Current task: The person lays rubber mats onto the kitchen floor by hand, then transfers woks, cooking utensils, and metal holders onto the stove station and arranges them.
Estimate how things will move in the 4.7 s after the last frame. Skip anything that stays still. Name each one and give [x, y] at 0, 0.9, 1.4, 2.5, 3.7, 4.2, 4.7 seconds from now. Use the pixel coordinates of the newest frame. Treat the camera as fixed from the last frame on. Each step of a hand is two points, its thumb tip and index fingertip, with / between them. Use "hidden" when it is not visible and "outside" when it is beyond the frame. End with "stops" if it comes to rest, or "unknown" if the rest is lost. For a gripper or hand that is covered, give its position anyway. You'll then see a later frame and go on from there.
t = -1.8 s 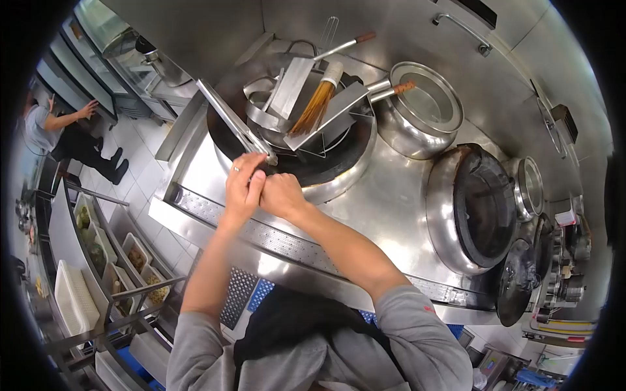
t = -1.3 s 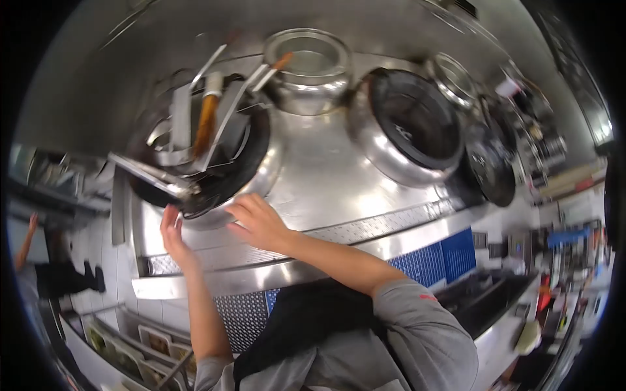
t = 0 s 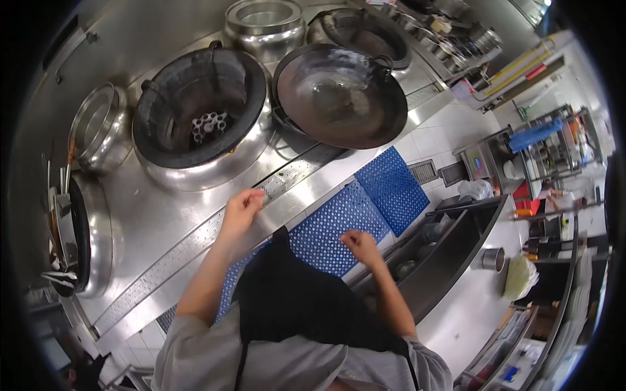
brownish iron wok: [339, 97] [349, 97] [353, 94] [213, 124] [204, 102] stops
dark black wok: hidden hidden hidden [342, 103] [350, 96] [381, 78] [391, 52]
left hand: [260, 200]/[264, 196] [318, 108]/[317, 111] [298, 106]/[305, 115] [199, 209]/[205, 215] [306, 115]/[293, 117] [323, 97]/[317, 97] [393, 61]/[384, 54]
right hand: [343, 238]/[345, 239] [398, 59]/[398, 58] [415, 39]/[413, 38] [296, 38]/[285, 40] [402, 66]/[402, 65] [408, 56]/[405, 55] [416, 21]/[414, 21]

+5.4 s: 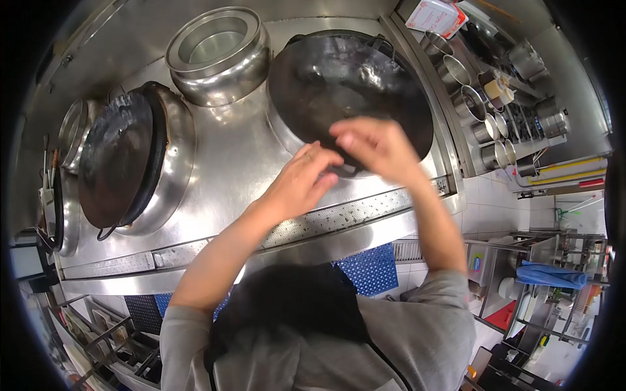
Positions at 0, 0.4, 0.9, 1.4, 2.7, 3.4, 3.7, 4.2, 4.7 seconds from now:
dark black wok: [350, 98] [339, 110] [346, 141] [352, 110] [380, 87] stops
left hand: [336, 181]/[335, 167] [237, 243]/[237, 224] [160, 279]/[163, 269] [182, 287]/[185, 280] [152, 363]/[148, 357] [105, 344]/[106, 343] [81, 327]/[80, 324] [50, 284]/[48, 278] [41, 275]/[41, 272]
right hand: [345, 141]/[338, 126] [324, 171]/[336, 165] [368, 156]/[408, 192] [353, 201]/[369, 209] [175, 313]/[178, 309] [90, 314]/[94, 311] [70, 304]/[73, 301] [63, 279]/[65, 277] [37, 222]/[35, 218]

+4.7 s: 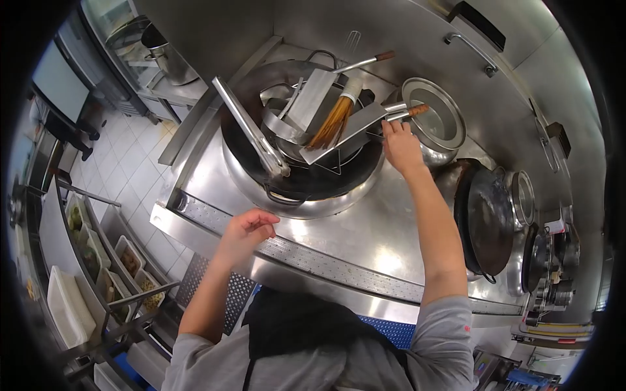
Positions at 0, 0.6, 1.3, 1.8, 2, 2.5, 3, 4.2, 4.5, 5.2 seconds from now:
flat steel holder with brackets: [344, 134] [364, 148] [374, 249] [364, 248] stops
angled steel trough holder: [312, 97] [313, 95] [311, 83] [339, 105] [395, 166] [488, 227] [501, 235] [486, 218] stops
steel tongs: [250, 127] [250, 127] [250, 127] [250, 127] [250, 127] [250, 127] [250, 127] [251, 130] [250, 139] [180, 189]
left hand: [270, 227]/[277, 220] [302, 101]/[293, 93] [312, 64]/[301, 65] [324, 82]/[335, 85] [410, 147]/[421, 147] [487, 193]/[481, 200] [417, 208]/[418, 212] [238, 130]/[249, 112] [245, 114]/[261, 101] [259, 233]/[252, 223]
right hand: [386, 141]/[387, 129] [402, 149]/[405, 146] [405, 266]/[408, 267] [412, 248]/[418, 241] [471, 228]/[450, 210] [507, 246]/[502, 238] [517, 233]/[511, 241] [467, 229]/[466, 226] [410, 219]/[410, 217] [421, 244]/[421, 245]

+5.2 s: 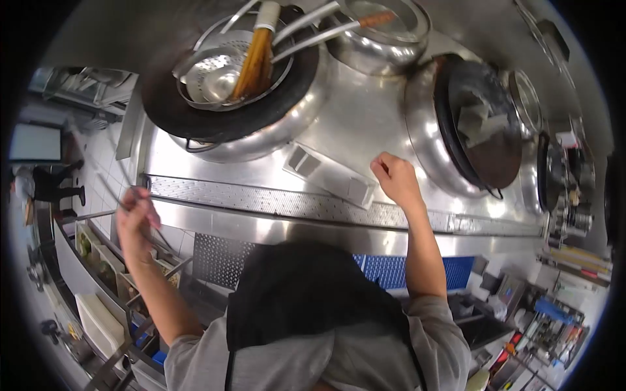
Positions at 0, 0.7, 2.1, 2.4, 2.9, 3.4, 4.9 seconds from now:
steel tongs: [115, 181] [125, 179] [130, 172] [126, 166] [132, 178] [244, 159] [207, 161]
ladle with light wooden handle: [303, 45] [303, 45] [303, 45] [303, 45] [270, 87] [262, 153] [262, 153]
perforated steel skimmer: [220, 66] [220, 66] [220, 66] [220, 66] [220, 66] [220, 66] [556, 121]
left hand: [143, 201]/[146, 192] [125, 200]/[132, 191] [130, 170]/[138, 165] [127, 168]/[135, 164] [126, 196]/[132, 187] [235, 209]/[234, 200] [241, 202]/[240, 197]
right hand: [374, 162]/[377, 164] [270, 12]/[278, 8] outside [279, 31]/[281, 22] [273, 95]/[290, 87] [316, 65]/[308, 53] [522, 208]/[528, 207]

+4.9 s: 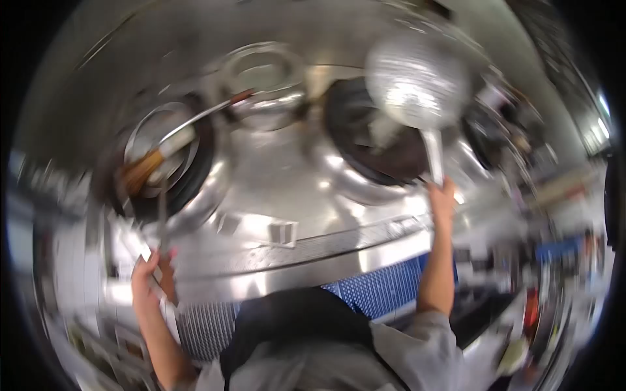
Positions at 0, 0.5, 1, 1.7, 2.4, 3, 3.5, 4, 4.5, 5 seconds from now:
steel tongs: [144, 239] [174, 271] [129, 280] [132, 260] [109, 264] [137, 278] [153, 269] [117, 287] [197, 251] [276, 211]
spatula with dark wooden handle: [196, 118] [196, 118] [196, 118] [186, 137] [179, 169] stops
perforated steel skimmer: [418, 81] [212, 66] [119, 176] [135, 148] stops
wire mesh strainer: [162, 145] [162, 145] [162, 145] [162, 145] [182, 146] [171, 160] [137, 129] [280, 3] outside [427, 17]
left hand: [155, 258]/[156, 256] [191, 265]/[187, 262] [146, 275]/[145, 277] [150, 261]/[150, 262] [134, 281]/[131, 277] [160, 282]/[153, 279] [180, 268]/[169, 263] [124, 289]/[128, 281] [185, 260]/[212, 236] [261, 218]/[283, 197]
right hand: [432, 182]/[442, 177] [292, 179]/[292, 167] [135, 216]/[143, 215] [201, 123]/[212, 118] [182, 92]/[179, 93] [218, 191]/[211, 173] [211, 194]/[195, 171] [340, 104]/[338, 81] [385, 32]/[387, 20] [441, 44]/[429, 43]

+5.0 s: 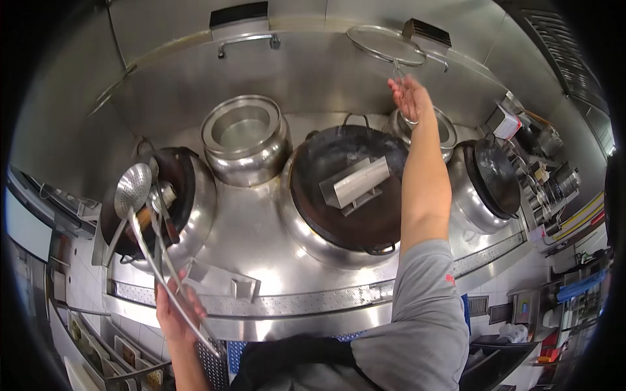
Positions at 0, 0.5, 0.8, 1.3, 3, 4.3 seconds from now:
steel tongs: [172, 282] [290, 235] [356, 213] [471, 321] hidden hidden
spatula with dark wooden handle: [161, 200] [161, 200] hidden hidden hidden [155, 223]
left hand: [157, 285]/[182, 271] [294, 241]/[299, 230] [355, 255]/[357, 239] [342, 303]/[348, 301] [385, 330]/[388, 320] [155, 227]/[153, 216]
right hand: [408, 75]/[394, 78] [367, 218]/[357, 209] [360, 271]/[371, 241] [464, 326]/[472, 321] [405, 338]/[412, 332] [160, 247]/[163, 250]

